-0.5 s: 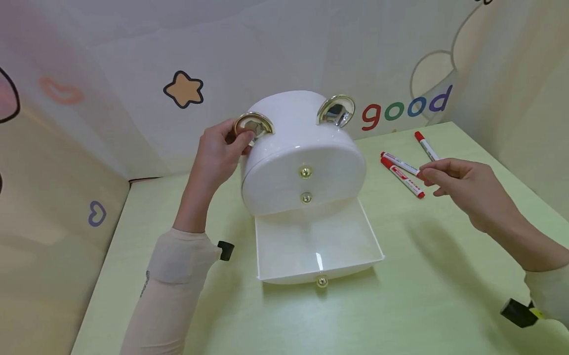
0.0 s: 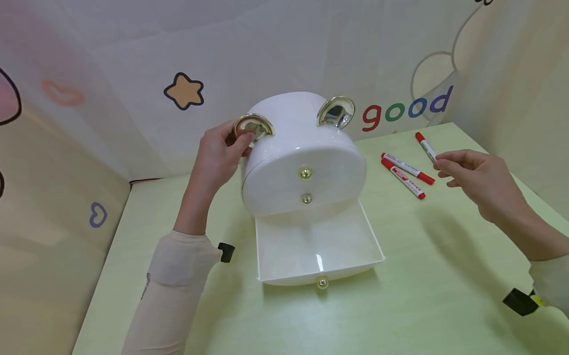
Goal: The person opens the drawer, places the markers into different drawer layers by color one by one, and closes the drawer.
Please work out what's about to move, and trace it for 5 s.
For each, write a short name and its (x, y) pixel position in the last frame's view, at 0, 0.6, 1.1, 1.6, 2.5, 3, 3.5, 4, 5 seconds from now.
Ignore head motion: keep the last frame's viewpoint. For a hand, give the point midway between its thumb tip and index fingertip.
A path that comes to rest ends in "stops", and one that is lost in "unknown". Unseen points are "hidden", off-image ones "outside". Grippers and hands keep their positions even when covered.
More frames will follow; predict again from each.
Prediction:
red-capped white marker: (403, 178) (403, 178) (403, 178) (403, 178) (398, 177) (402, 181) (404, 183) (407, 182) (411, 193)
right hand: (424, 163) (423, 158) (414, 159) (399, 170) (391, 178) (394, 179) (396, 181) (397, 180) (399, 190)

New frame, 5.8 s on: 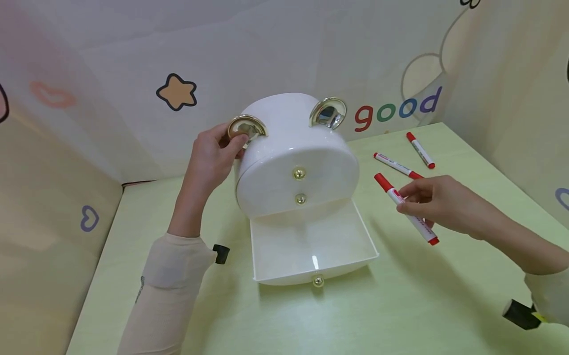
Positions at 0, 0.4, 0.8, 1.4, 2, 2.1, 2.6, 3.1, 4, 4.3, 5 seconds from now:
red-capped white marker: (406, 208) (400, 223) (388, 238) (364, 242) (339, 238) (336, 238) (326, 235) (305, 241) stops
right hand: (392, 204) (385, 217) (374, 231) (353, 236) (331, 234) (330, 233) (321, 229) (315, 225) (353, 190) (380, 168) (411, 153)

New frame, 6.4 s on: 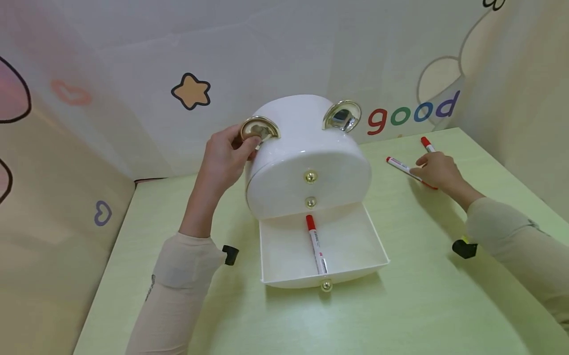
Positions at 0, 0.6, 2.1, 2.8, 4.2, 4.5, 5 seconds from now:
red-capped white marker: (411, 173) (409, 172) (415, 176) (417, 181) (410, 209) (409, 219) (395, 236)
right hand: (408, 170) (406, 173) (406, 177) (409, 182) (401, 208) (398, 218) (386, 234)

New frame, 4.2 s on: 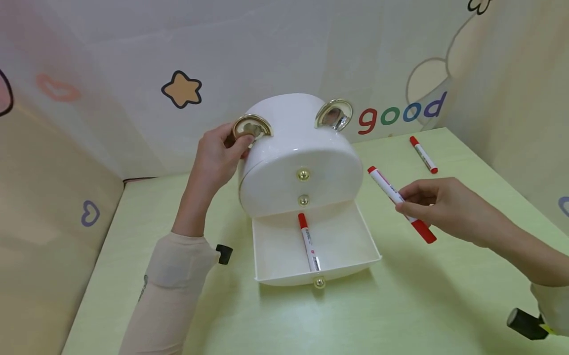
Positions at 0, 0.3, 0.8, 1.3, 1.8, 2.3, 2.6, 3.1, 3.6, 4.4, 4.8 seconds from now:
red-capped white marker: (401, 204) (399, 214) (385, 231) (373, 239) (364, 239) (349, 233) (342, 232) (338, 231) (312, 242) stops
right hand: (392, 205) (389, 215) (377, 231) (365, 239) (356, 236) (340, 231) (335, 229) (329, 226) (330, 223) (369, 187) (406, 150)

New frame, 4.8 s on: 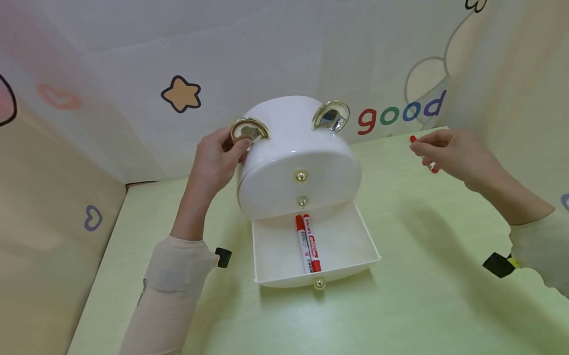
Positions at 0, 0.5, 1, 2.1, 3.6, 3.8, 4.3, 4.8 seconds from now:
right hand: (405, 150) (430, 139) (430, 140) (419, 154) (419, 163) (419, 162) stops

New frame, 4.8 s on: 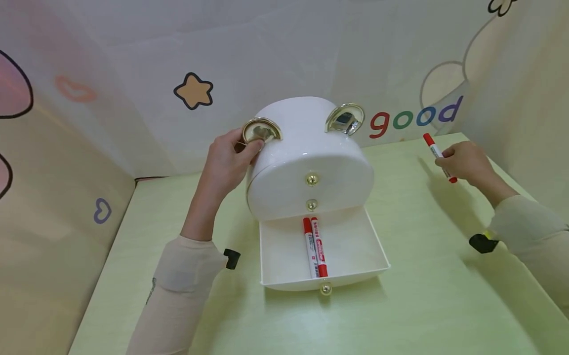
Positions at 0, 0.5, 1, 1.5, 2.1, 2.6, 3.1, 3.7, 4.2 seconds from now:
red-capped white marker: (440, 158) (440, 159) (437, 163) (440, 168) (440, 182) (435, 201) (422, 224) (403, 242) (380, 244)
right hand: (431, 164) (431, 164) (428, 168) (429, 174) (428, 187) (422, 204) (410, 224) (390, 240) (369, 242)

